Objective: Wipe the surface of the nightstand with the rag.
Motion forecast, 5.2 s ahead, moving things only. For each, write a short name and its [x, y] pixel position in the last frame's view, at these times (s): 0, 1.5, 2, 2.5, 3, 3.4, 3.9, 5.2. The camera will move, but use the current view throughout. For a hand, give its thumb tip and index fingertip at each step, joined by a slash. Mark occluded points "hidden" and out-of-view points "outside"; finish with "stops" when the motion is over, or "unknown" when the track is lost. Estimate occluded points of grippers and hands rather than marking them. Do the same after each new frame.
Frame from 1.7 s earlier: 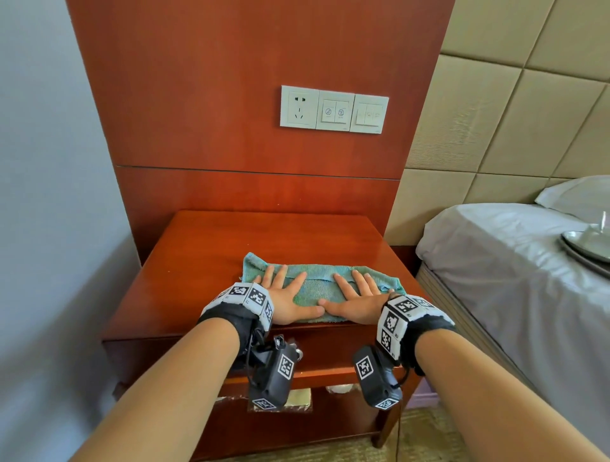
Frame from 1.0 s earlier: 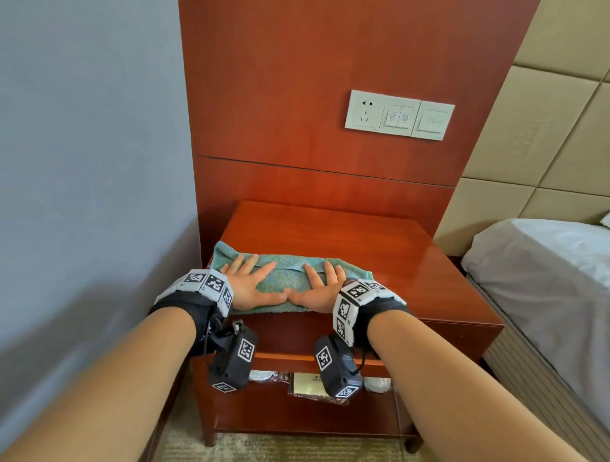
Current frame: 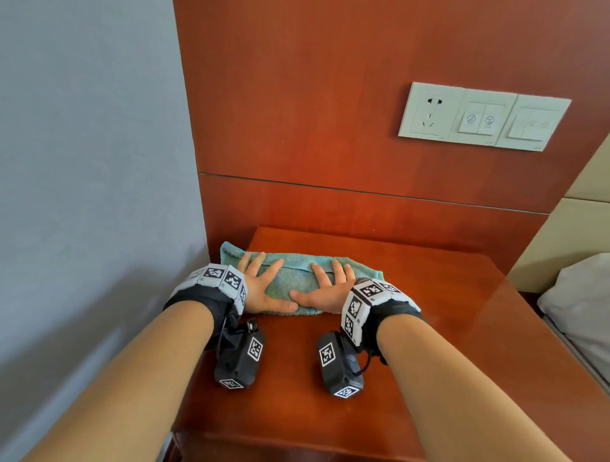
teal rag: [298, 277] [412, 255] [456, 264] [490, 309] [538, 383] [559, 434] [560, 444] [444, 442]
left hand: [294, 309]/[280, 260] [426, 273]/[391, 240] [480, 286]/[441, 250] [536, 350]/[481, 296] [608, 456]/[527, 362] outside/[538, 394] outside/[538, 418] outside/[427, 410]
right hand: [288, 293]/[313, 272] [416, 261]/[418, 247] [463, 273]/[468, 256] [501, 328]/[510, 300] [556, 410]/[566, 366] outside/[588, 403] outside/[578, 408] outside/[442, 372]

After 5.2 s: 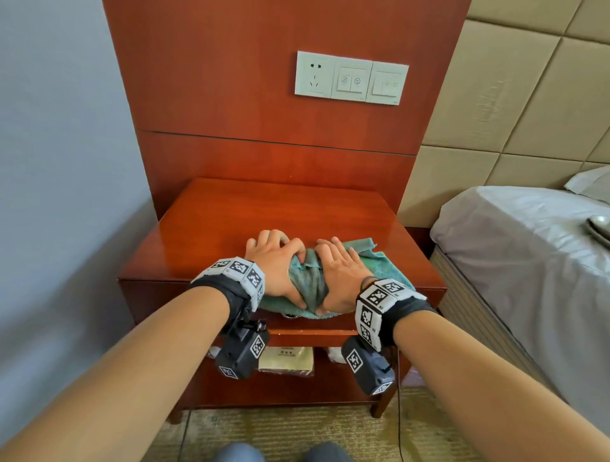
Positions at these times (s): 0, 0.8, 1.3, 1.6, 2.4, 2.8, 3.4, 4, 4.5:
teal rag: [313, 281] [217, 272] [197, 270] [194, 273] [190, 258] [191, 261] [174, 269] [181, 268] [192, 245]
left hand: [311, 307]/[301, 263] [209, 303]/[206, 252] [187, 304]/[185, 249] [190, 299]/[181, 255] [172, 240]/[142, 251] [146, 242]/[141, 224] [168, 243]/[167, 242] [160, 275]/[169, 233] [186, 229]/[179, 213]
right hand: [314, 310]/[316, 245] [229, 303]/[218, 237] [205, 302]/[194, 235] [202, 290]/[188, 257] [191, 237]/[211, 234] [197, 237]/[179, 228] [176, 268]/[182, 239] [187, 271]/[184, 242] [189, 240]/[197, 223]

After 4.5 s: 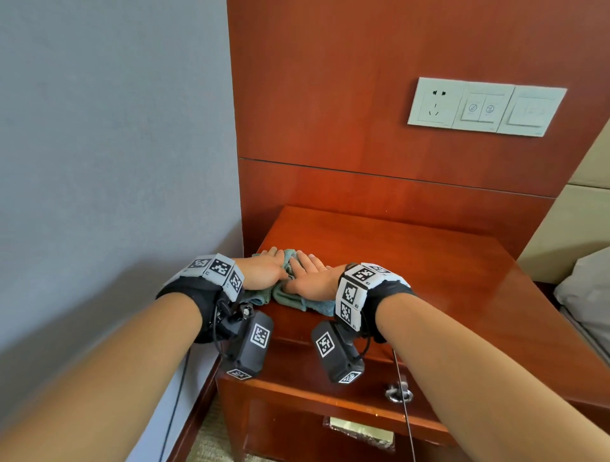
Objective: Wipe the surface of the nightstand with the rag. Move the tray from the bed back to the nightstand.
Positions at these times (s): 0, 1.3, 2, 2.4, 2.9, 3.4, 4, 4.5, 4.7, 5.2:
teal rag: [285, 288] [327, 225] [452, 242] [465, 243] [493, 267] [537, 339] [403, 338] [259, 313] [261, 309] [384, 307]
left hand: [283, 272]/[275, 251] [322, 216]/[323, 202] [444, 236]/[443, 222] [462, 239]/[458, 220] [484, 265]/[485, 241] [532, 336]/[535, 300] [401, 346]/[401, 308] [252, 316]/[254, 282] [251, 301]/[254, 275] [386, 255]/[377, 277]
right hand: [284, 283]/[291, 261] [328, 220]/[330, 212] [449, 242]/[450, 232] [459, 244]/[463, 234] [487, 269]/[494, 256] [531, 345]/[537, 320] [405, 355]/[413, 318] [253, 313]/[267, 285] [254, 304]/[265, 275] [398, 280]/[390, 267]

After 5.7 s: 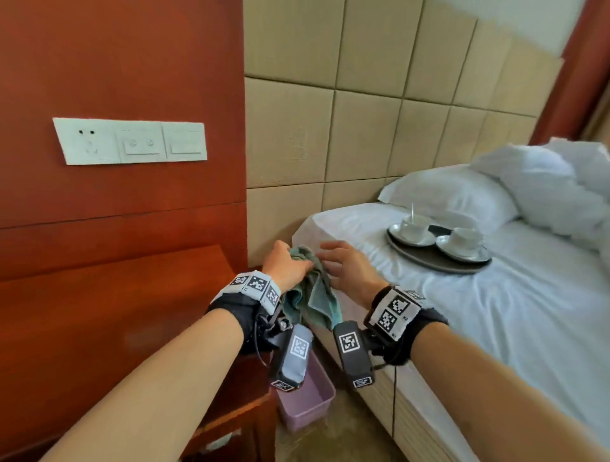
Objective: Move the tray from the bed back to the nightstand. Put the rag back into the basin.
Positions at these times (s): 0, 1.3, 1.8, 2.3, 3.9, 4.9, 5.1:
teal rag: [310, 291] [397, 267] [361, 264] [178, 290] outside [268, 291] [324, 292]
round dark tray with cups and saucers: [437, 250] [440, 239] [405, 231] [226, 247] outside outside outside
left hand: [314, 261]/[291, 252] [404, 237]/[393, 253] [372, 241]/[353, 248] [187, 263]/[168, 270] outside [252, 260]/[251, 245] [312, 271]/[311, 271]
right hand: [321, 257]/[315, 248] [439, 262]/[440, 269] [422, 261]/[430, 241] [267, 265]/[268, 258] [24, 337]/[40, 329] [256, 266]/[254, 282] [317, 287]/[317, 291]

